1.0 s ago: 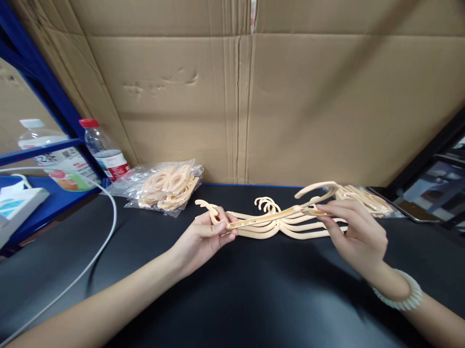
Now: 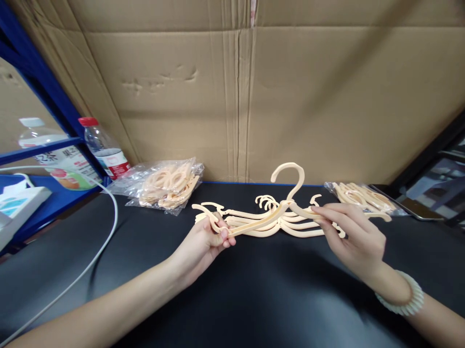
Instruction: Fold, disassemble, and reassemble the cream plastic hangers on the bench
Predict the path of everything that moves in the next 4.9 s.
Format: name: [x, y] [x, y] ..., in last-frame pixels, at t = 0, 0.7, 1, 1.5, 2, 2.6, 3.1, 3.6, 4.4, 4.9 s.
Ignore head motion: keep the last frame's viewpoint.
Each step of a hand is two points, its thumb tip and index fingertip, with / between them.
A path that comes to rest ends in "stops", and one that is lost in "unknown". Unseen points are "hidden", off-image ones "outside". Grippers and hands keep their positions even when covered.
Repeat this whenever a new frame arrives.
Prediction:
cream folding plastic hanger: [285, 205] [279, 198] [283, 194] [277, 224] [278, 227] [276, 228] [264, 209] [263, 207] [265, 210] [265, 211]
cream folding plastic hanger: [280, 226] [280, 226] [280, 226] [280, 226] [280, 226] [277, 222] [264, 206] [264, 204] [265, 207] [265, 208]
stack of cream plastic hangers: [280, 218] [280, 218] [280, 218] [280, 218] [280, 218] [276, 213] [263, 201] [264, 198] [264, 202] [266, 202]
left hand: [234, 240]/[224, 230] [226, 224]/[217, 222] [236, 231]/[236, 233] [247, 292]/[273, 277] [247, 283]/[271, 262] [251, 264]/[257, 228] [245, 229]/[242, 202] unknown
right hand: [322, 218]/[314, 211] [314, 222]/[307, 212] [314, 216]/[307, 212] [307, 236]/[307, 241] [312, 237]/[300, 225] [288, 241]/[288, 210] [273, 216]/[278, 197] [289, 203]/[288, 192] [300, 199]/[297, 201] [307, 193]/[305, 200]

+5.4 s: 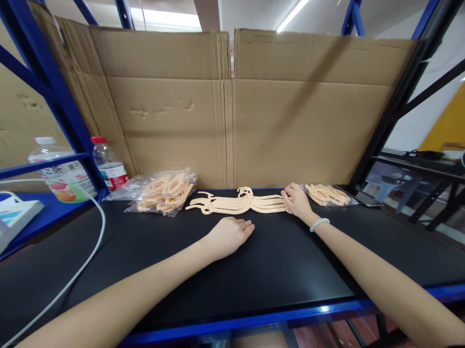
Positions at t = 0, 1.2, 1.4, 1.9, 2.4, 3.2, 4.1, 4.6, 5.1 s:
left hand: [248, 233]/[253, 231] [230, 241]/[245, 231] [230, 241]/[245, 230] [230, 242]/[245, 231] [231, 243]/[244, 232] [231, 245]/[243, 233] stops
right hand: [283, 192]/[284, 201] [286, 203]/[285, 207] [292, 200]/[291, 203] [286, 206]/[282, 207] [282, 213]/[277, 211] stops

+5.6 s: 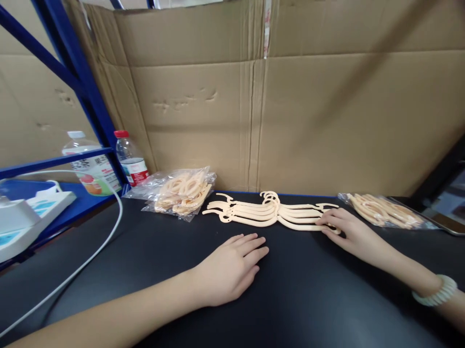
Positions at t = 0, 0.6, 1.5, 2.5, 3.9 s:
cream folding plastic hanger: [278, 218] [278, 218] [278, 218] [278, 218] [279, 208]
left hand: [256, 269]/[270, 252] [256, 266]/[272, 251] [257, 266]/[273, 252] [257, 266]/[273, 253] [253, 260]/[266, 244]
right hand: [322, 228]/[317, 227] [325, 228]/[318, 227] [324, 228]/[317, 229] [322, 229]/[317, 230] [326, 223]/[328, 227]

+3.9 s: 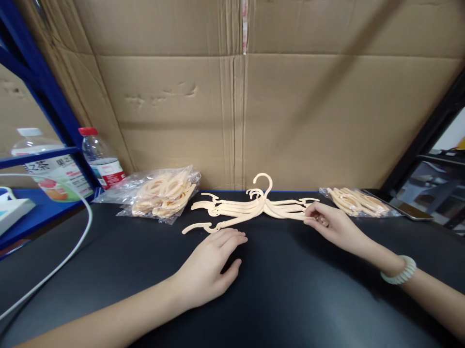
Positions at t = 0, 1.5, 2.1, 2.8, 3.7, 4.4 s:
cream folding plastic hanger: [263, 206] [260, 207] [261, 211] [260, 208] [265, 279] [271, 281]
left hand: [236, 260]/[249, 243] [230, 230]/[233, 216] [227, 233]/[232, 219] [229, 229]/[231, 216] [255, 246]/[250, 239] [261, 253]/[261, 246]
right hand: [306, 218]/[308, 221] [305, 222]/[300, 217] [320, 217]/[301, 214] [302, 218]/[297, 210] [282, 285]/[263, 260] [287, 301]/[265, 263]

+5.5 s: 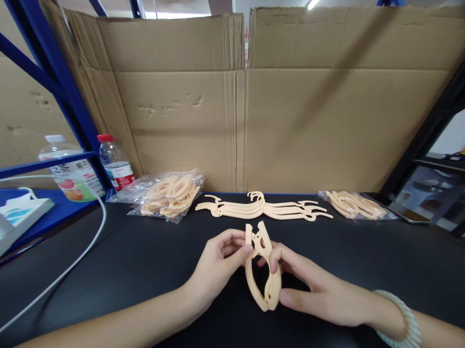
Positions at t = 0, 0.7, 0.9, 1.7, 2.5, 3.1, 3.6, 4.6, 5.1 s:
cream folding plastic hanger: [264, 275] [263, 266] [263, 265] [258, 255] [254, 252] stops
left hand: [257, 246]/[254, 241] [247, 244]/[247, 234] [248, 256]/[254, 242] [252, 280]/[262, 250] [245, 270]/[260, 243] [231, 240]/[242, 232] stops
right hand: [278, 297]/[277, 281] [275, 284]/[257, 245] [278, 287]/[262, 241] [280, 279]/[264, 249] [280, 280]/[262, 247] [301, 222]/[294, 213] [302, 226]/[293, 215] [297, 222]/[292, 221] [298, 217]/[296, 217]

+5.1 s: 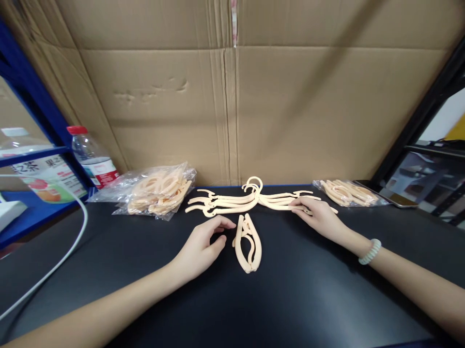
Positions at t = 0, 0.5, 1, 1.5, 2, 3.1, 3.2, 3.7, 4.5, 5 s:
cream folding plastic hanger: [258, 199] [275, 181] [276, 182] [257, 200] [254, 199] [255, 197] [255, 196] [264, 233] [265, 261] [261, 260]
left hand: [225, 236]/[237, 230] [224, 237]/[234, 229] [223, 226]/[221, 213] [227, 226]/[225, 203] [225, 220]/[228, 217] [225, 218]/[227, 219] [225, 218]/[227, 218] [227, 216]/[222, 222] [243, 228]/[239, 225] [249, 240]/[248, 232]
right hand: [294, 208]/[291, 208] [299, 201]/[297, 197] [301, 201]/[296, 197] [296, 209]/[289, 205] [297, 207]/[293, 203] [299, 207]/[292, 200] [298, 206]/[292, 195] [299, 204]/[294, 195] [286, 271]/[259, 243] [278, 281]/[253, 247]

